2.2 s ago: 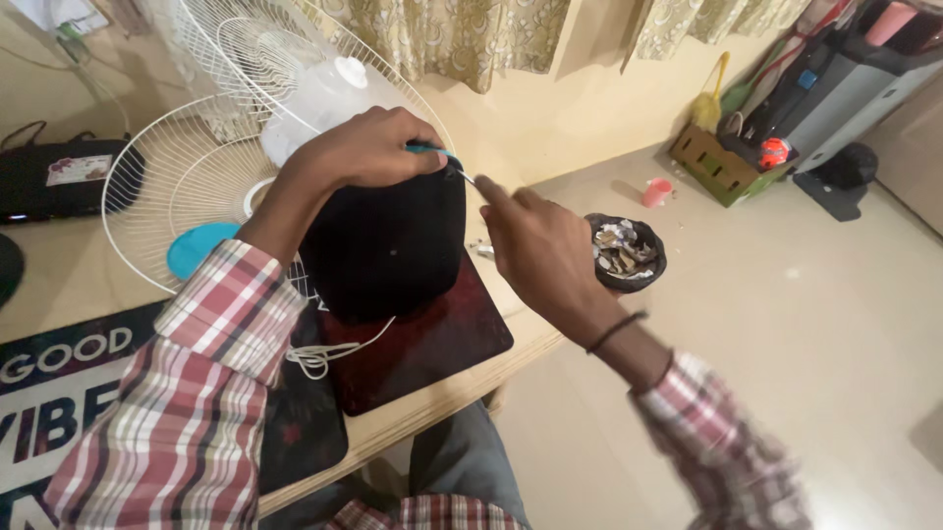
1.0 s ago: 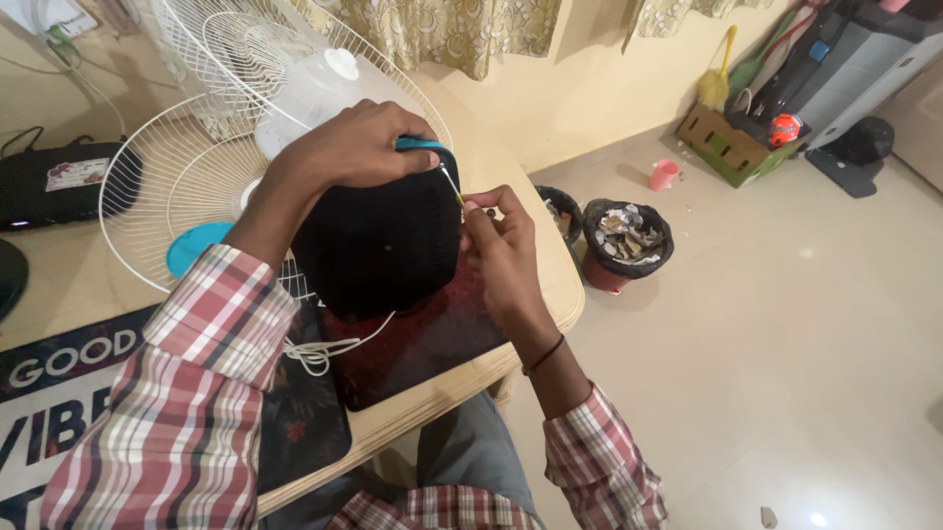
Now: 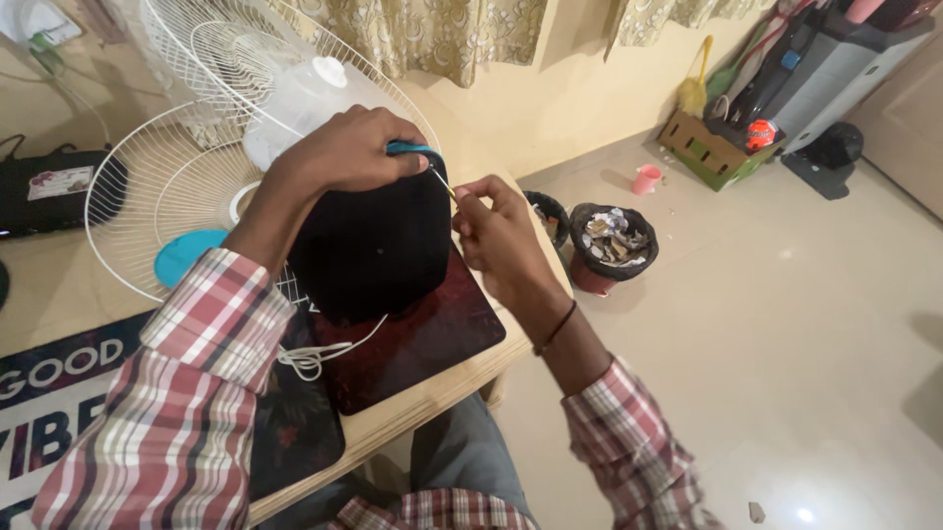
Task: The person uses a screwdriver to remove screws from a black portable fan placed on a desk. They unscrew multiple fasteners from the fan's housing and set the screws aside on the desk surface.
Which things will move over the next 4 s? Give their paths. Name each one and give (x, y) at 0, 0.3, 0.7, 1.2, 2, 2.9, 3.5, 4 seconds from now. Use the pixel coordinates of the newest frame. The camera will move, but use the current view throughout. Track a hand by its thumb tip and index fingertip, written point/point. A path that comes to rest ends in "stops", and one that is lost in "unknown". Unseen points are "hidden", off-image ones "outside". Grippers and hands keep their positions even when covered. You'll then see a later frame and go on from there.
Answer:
yellow-handled screwdriver: (455, 199) (446, 183) (453, 198) (463, 207) (466, 217) (456, 217) (454, 196) (447, 177)
right hand: (462, 195)/(463, 200) (457, 205)/(458, 191) (468, 208)/(478, 215) (482, 223)/(470, 211) (472, 204)/(450, 198) (460, 203)/(437, 200) (452, 196)/(435, 197) (467, 205)/(460, 168)

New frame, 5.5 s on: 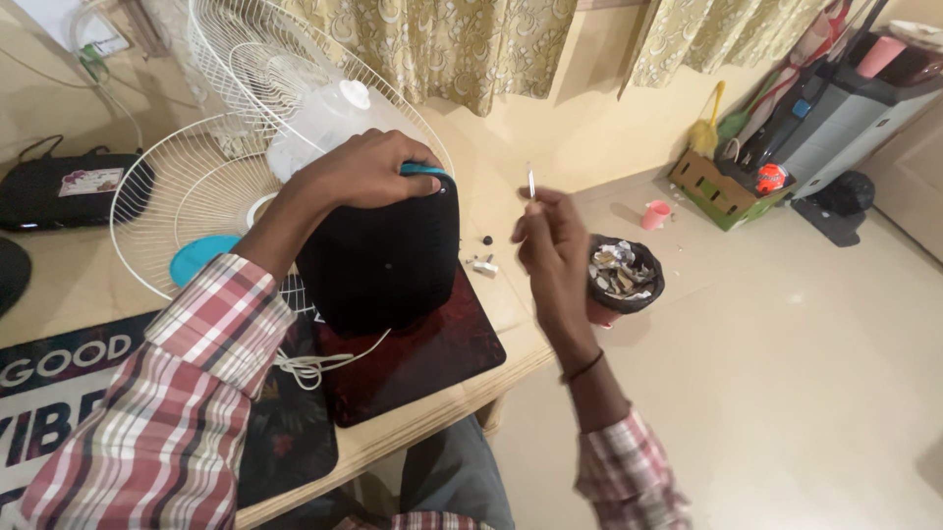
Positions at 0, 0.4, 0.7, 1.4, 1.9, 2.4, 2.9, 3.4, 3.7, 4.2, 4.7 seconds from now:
yellow-handled screwdriver: (532, 199) (461, 239) (465, 240) (461, 238) (460, 239) (466, 222) (461, 219) (451, 203) (447, 199) (449, 201) (505, 238)
right hand: (526, 207)/(516, 194) (465, 228)/(447, 227) (469, 222)/(452, 222) (463, 222)/(446, 224) (463, 220)/(445, 225) (468, 210)/(453, 217) (462, 217)/(449, 221) (468, 242)/(469, 202) (482, 216)/(461, 177) (486, 238)/(460, 199) (496, 245)/(496, 218)

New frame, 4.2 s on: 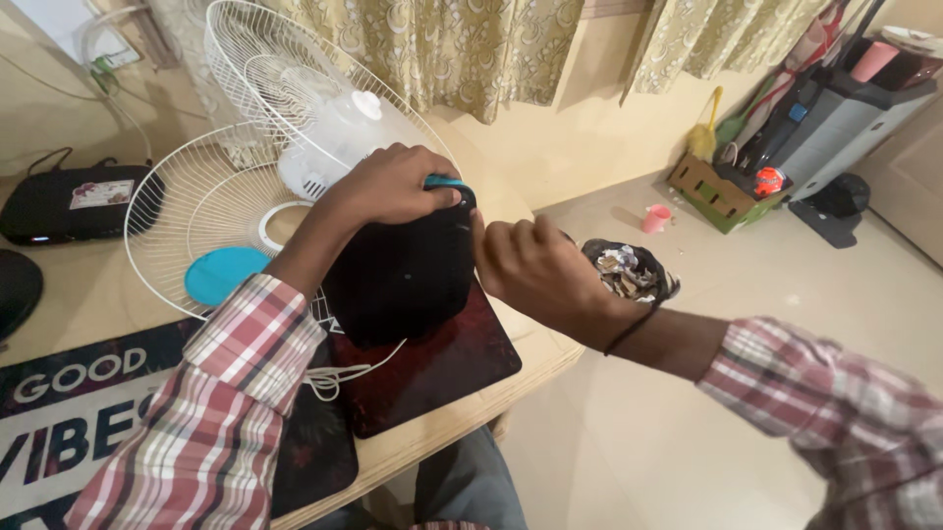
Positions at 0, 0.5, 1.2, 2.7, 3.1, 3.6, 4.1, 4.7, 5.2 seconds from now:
yellow-handled screwdriver: (471, 212) (523, 248) (478, 242) (465, 208) (473, 213) (507, 194) (491, 252) (480, 241) (480, 238)
right hand: (507, 249)/(483, 210) (514, 254)/(514, 228) (482, 238)/(467, 218) (482, 237)/(483, 230) (504, 215)/(485, 188) (518, 224)/(513, 193) (491, 249)/(483, 232) (486, 247)/(468, 238) (489, 238)/(468, 233)

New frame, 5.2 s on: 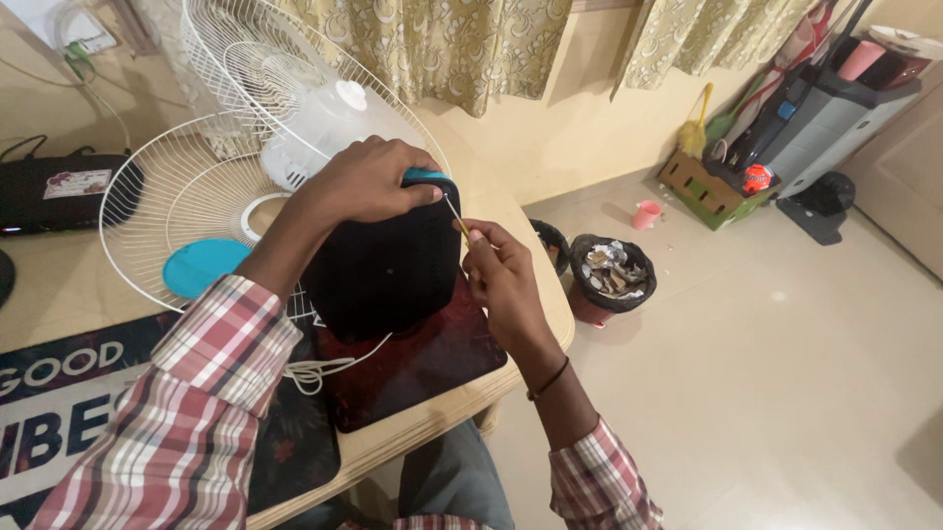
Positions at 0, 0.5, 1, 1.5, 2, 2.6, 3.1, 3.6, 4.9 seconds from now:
yellow-handled screwdriver: (466, 233) (466, 214) (453, 210) (492, 239) (483, 235) (464, 233) (466, 238) (465, 227) (464, 231)
right hand: (474, 233)/(453, 227) (468, 221)/(467, 211) (474, 223)/(472, 204) (485, 246)/(481, 224) (480, 243)/(473, 227) (472, 237)/(453, 222) stops

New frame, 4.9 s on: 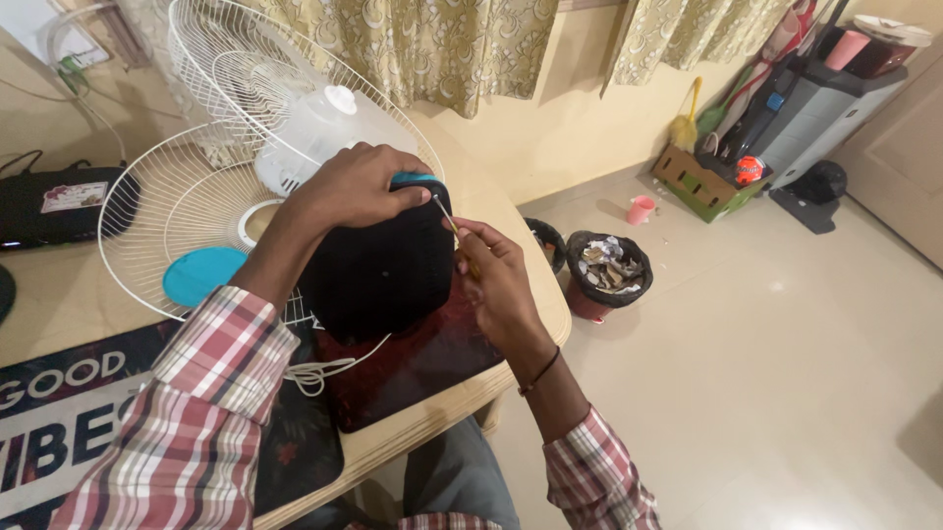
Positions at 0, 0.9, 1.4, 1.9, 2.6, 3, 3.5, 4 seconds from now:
yellow-handled screwdriver: (457, 234) (451, 214) (442, 209) (469, 217) (462, 262) (458, 246) stops
right hand: (461, 234)/(445, 224) (458, 238)/(458, 224) (462, 228)/(463, 216) (488, 239)/(460, 208) (462, 249)/(446, 241) (461, 238)/(442, 215) (458, 230)/(441, 209) (460, 230)/(442, 211)

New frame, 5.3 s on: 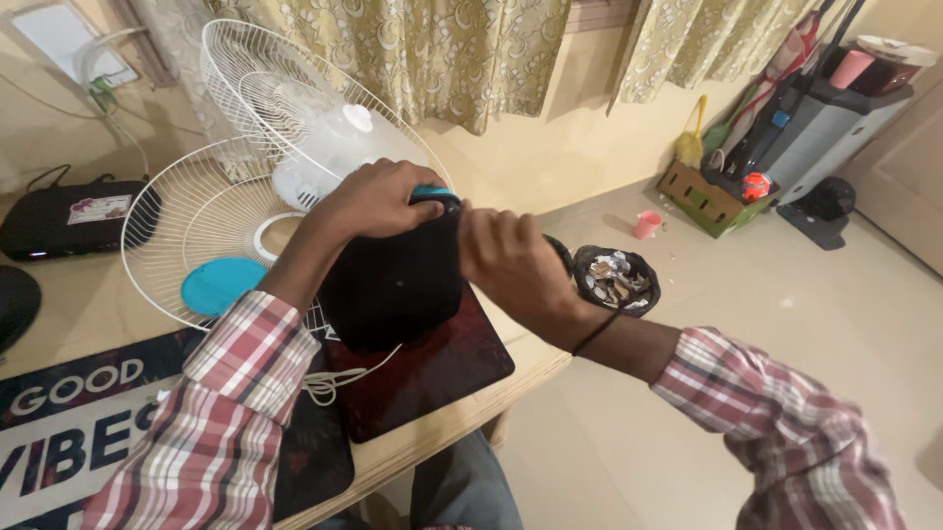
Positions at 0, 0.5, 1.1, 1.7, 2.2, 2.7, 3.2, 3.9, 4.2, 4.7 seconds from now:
yellow-handled screwdriver: (463, 212) (492, 255) (467, 253) (465, 259) (467, 260) (457, 257) (459, 256) (455, 219) (476, 234) (475, 268)
right hand: (490, 238)/(475, 197) (492, 252)/(478, 244) (470, 250)/(466, 244) (470, 245)/(460, 248) (470, 244)/(463, 247) (460, 246)/(456, 246) (458, 241)/(454, 244) (463, 241)/(462, 232) (484, 255)/(476, 231) (485, 258)/(459, 249)

